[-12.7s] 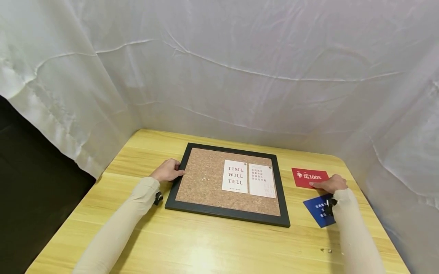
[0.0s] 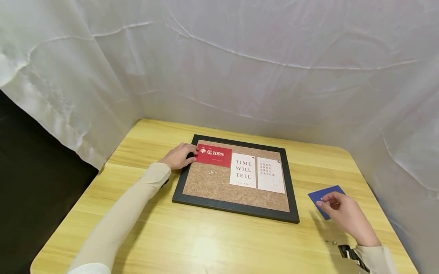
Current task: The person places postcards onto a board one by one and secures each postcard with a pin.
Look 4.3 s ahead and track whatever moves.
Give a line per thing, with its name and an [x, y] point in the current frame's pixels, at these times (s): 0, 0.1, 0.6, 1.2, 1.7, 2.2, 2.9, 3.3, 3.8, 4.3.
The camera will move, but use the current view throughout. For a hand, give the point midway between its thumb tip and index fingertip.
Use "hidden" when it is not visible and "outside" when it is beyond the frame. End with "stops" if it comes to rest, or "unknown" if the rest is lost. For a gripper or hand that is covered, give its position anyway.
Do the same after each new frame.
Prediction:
small metal pin: [327, 241] [327, 241] [327, 241] [323, 239] [322, 240] [321, 226] [316, 212] [309, 196] [298, 177] [285, 162]
right hand: [320, 202] [324, 209] [329, 229] [324, 236] [323, 239] [323, 226] [318, 213] [310, 196] [298, 179] [287, 164]

